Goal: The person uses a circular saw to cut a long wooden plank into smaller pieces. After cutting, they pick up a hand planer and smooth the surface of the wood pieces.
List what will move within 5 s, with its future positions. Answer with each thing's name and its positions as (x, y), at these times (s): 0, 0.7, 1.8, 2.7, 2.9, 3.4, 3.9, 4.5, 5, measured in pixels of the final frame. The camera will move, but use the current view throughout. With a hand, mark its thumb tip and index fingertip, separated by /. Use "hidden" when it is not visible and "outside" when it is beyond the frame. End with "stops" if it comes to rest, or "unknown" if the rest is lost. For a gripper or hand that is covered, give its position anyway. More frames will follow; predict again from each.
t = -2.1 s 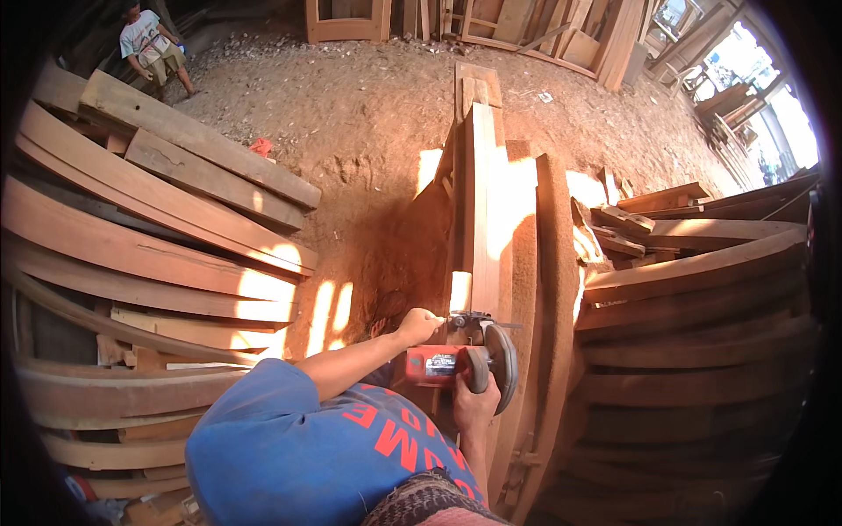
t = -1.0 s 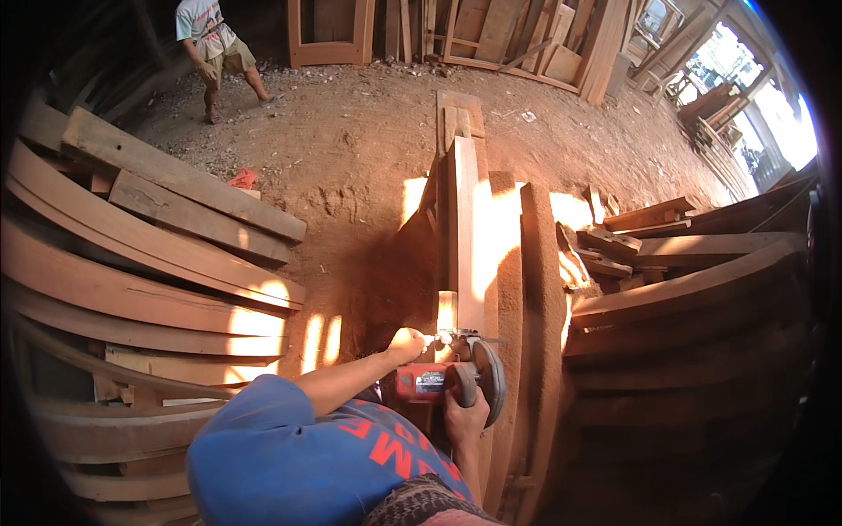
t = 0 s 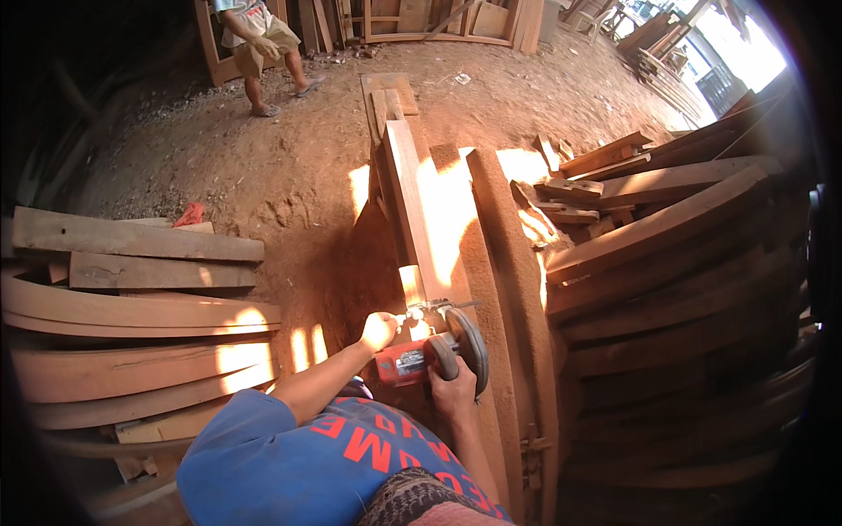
red circular saw with edge guide: (430, 350) (427, 332) (422, 307) (421, 274) (421, 265) (418, 250) (415, 232) (408, 219) (402, 213)
left hand: (400, 318)/(399, 329) (399, 303)/(397, 315) (393, 276)/(392, 288) (389, 253)/(390, 262) (389, 245)/(390, 255) (389, 232)/(388, 242) (386, 219)/(385, 228) (380, 208)/(381, 216) (374, 202)/(374, 211)
right hand: (432, 366)/(439, 361) (429, 348)/(437, 341) (422, 316)/(430, 312) (419, 283)/(426, 275) (416, 273)/(424, 264) (411, 259)/(418, 249) (403, 236)/(411, 227) (394, 216)/(402, 210) (389, 205)/(397, 207)

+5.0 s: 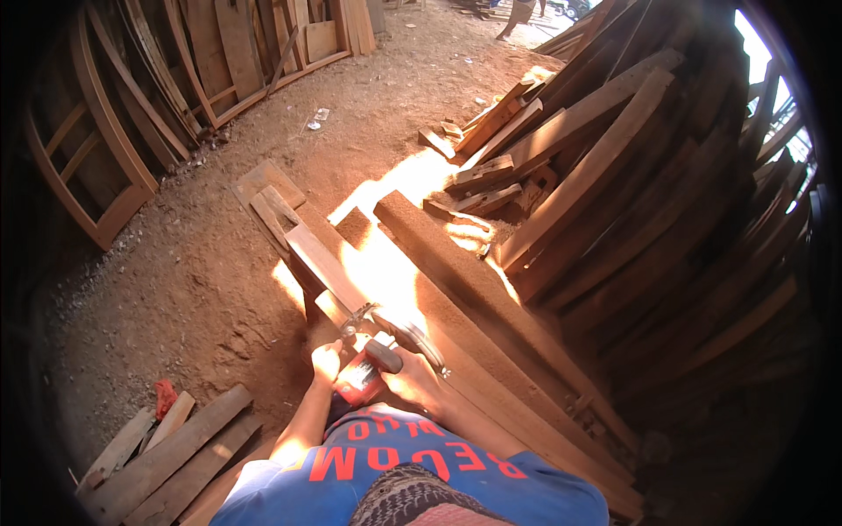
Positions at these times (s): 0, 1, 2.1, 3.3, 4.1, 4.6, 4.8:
red circular saw with edge guide: (379, 347) (360, 338) (347, 328) (332, 317) (325, 309) (311, 308) (310, 308)
left hand: (338, 340)/(343, 348) (322, 331)/(326, 338) (310, 321)/(316, 329) (298, 311)/(303, 321) (291, 305)/(296, 314) (277, 304)/(284, 314) (278, 302)/(286, 310)
right hand: (382, 367)/(385, 361) (359, 358)/(365, 350) (344, 347)/(349, 336) (326, 335)/(330, 323) (318, 328)/(324, 313) (304, 321)/(308, 310) (306, 325)/(311, 314)

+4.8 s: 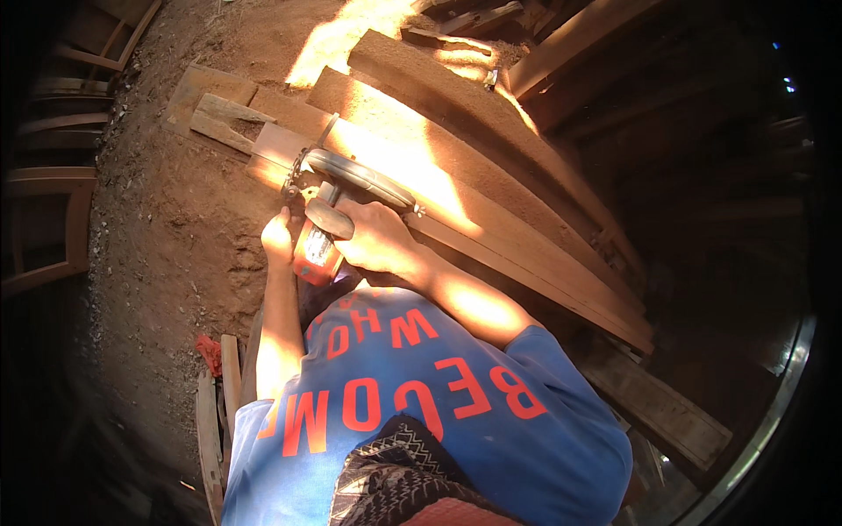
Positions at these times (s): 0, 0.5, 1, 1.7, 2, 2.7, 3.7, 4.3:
red circular saw with edge guide: (328, 204) (329, 205) (317, 196) (306, 189) (303, 189) (292, 180) (277, 173) (268, 169)
left hand: (284, 208)/(296, 212) (285, 210)/(296, 217) (279, 202)/(289, 208) (271, 197)/(281, 203) (266, 196)/(276, 204) (260, 191)/(267, 197) (248, 187)/(257, 187) (241, 183)/(249, 187)
right hand: (339, 238)/(338, 220) (331, 238)/(331, 220) (315, 229)/(317, 206) (302, 220)/(298, 195) (298, 219)/(297, 194) (283, 207)/(284, 186) (265, 198)/(267, 183) (255, 195)/(258, 176)

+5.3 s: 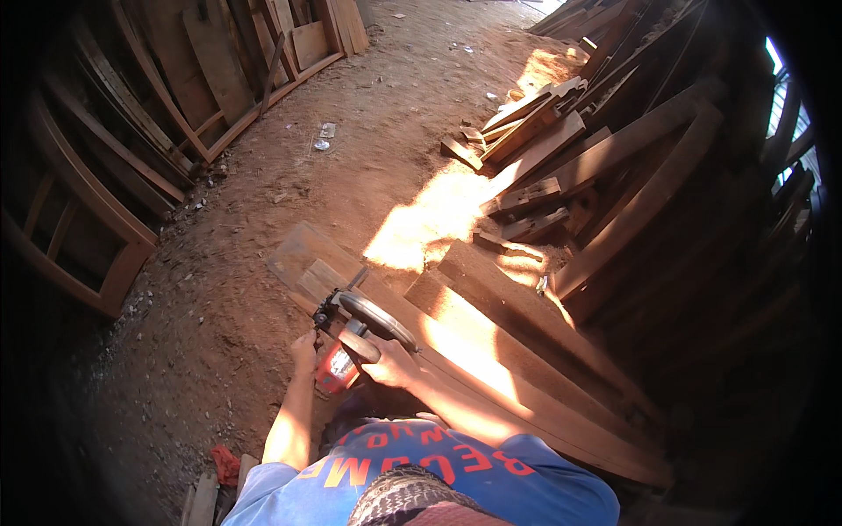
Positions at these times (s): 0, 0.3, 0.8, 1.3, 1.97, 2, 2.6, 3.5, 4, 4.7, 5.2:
red circular saw with edge guide: (355, 334) (340, 325) (333, 311) (529, 457) outside outside outside outside (677, 513) (679, 506) (672, 501)
left hand: (313, 329)/(319, 334) (300, 319)/(306, 323) (276, 304)/(288, 315) (352, 429)/(339, 429) (492, 468)/(490, 460) (502, 469)/(501, 460) (625, 479)/(629, 473) (614, 476)/(630, 457) (619, 484)/(638, 466) (650, 512)/(646, 512) (654, 506)/(651, 508)
right hand: (363, 363)/(362, 345) (347, 353)/(348, 336) (332, 339)/(331, 323) (517, 476)/(524, 467) outside outside outside outside (675, 521)/(675, 518) (681, 512)/(681, 506) (681, 507)/(681, 502)

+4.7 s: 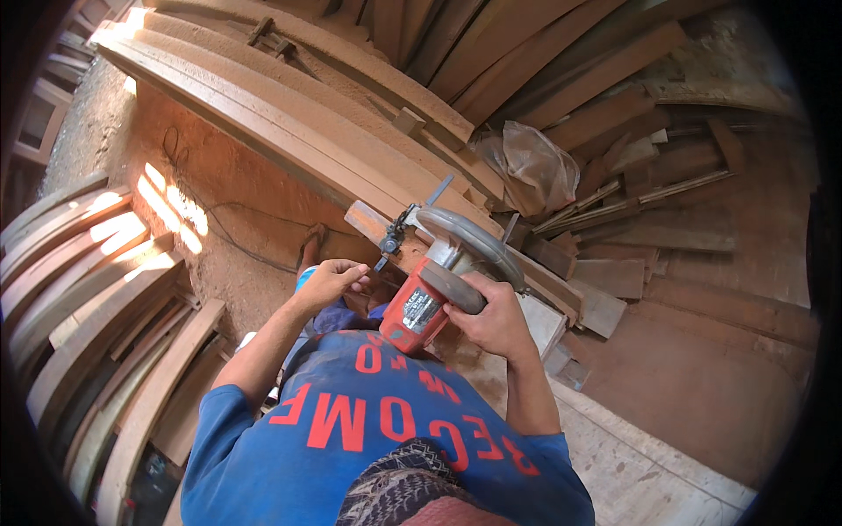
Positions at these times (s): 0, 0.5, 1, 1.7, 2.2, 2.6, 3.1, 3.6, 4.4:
red circular saw with edge guide: (438, 274) (484, 292) (487, 291) (469, 279) (454, 264) (437, 252) (422, 244) (410, 234) (384, 227)
left hand: (364, 268)/(367, 273) (431, 287)/(434, 297) (429, 284)/(431, 295) (413, 271)/(414, 283) (395, 257)/(397, 268) (379, 247)/(382, 257) (362, 237)/(368, 249) (349, 229)/(357, 242) (327, 221)/(334, 231)
right hand: (451, 309)/(452, 283) (503, 322)/(502, 301) (505, 318)/(507, 309) (488, 305)/(490, 297) (471, 293)/(473, 283) (455, 282)/(457, 270) (439, 271)/(440, 259) (425, 261)/(426, 249) (397, 248)/(399, 238)

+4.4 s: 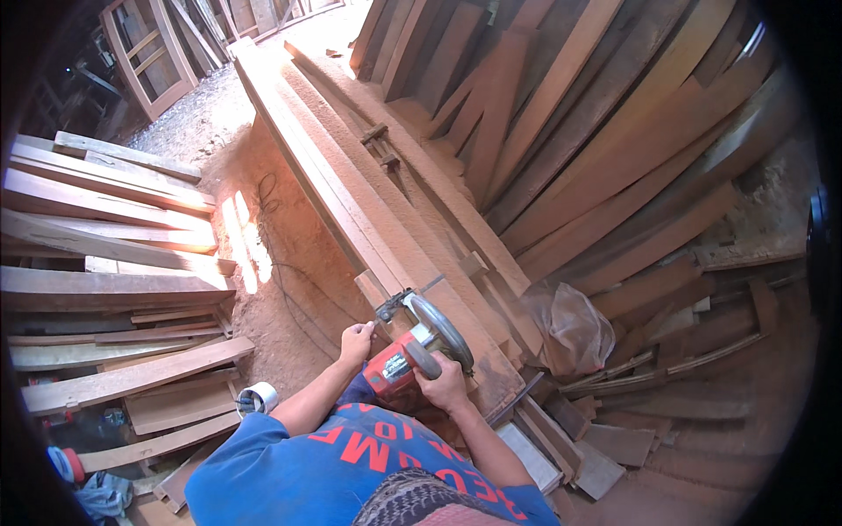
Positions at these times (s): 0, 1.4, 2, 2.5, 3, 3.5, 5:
red circular saw with edge guide: (414, 346) (381, 332) (369, 320) (370, 314) (361, 304) (363, 295) (362, 292)
left hand: (371, 321)/(375, 331) (339, 304)/(341, 315) (331, 293)/(332, 303) (331, 288)/(334, 297) (325, 280)/(327, 291) (327, 276)/(330, 286) (329, 274)/(333, 285)
right hand: (416, 367)/(421, 360) (384, 357)/(389, 345) (373, 343)/(378, 333) (370, 335)/(377, 325) (361, 321)/(368, 312) (360, 311)/(366, 304) (352, 309)/(358, 301)

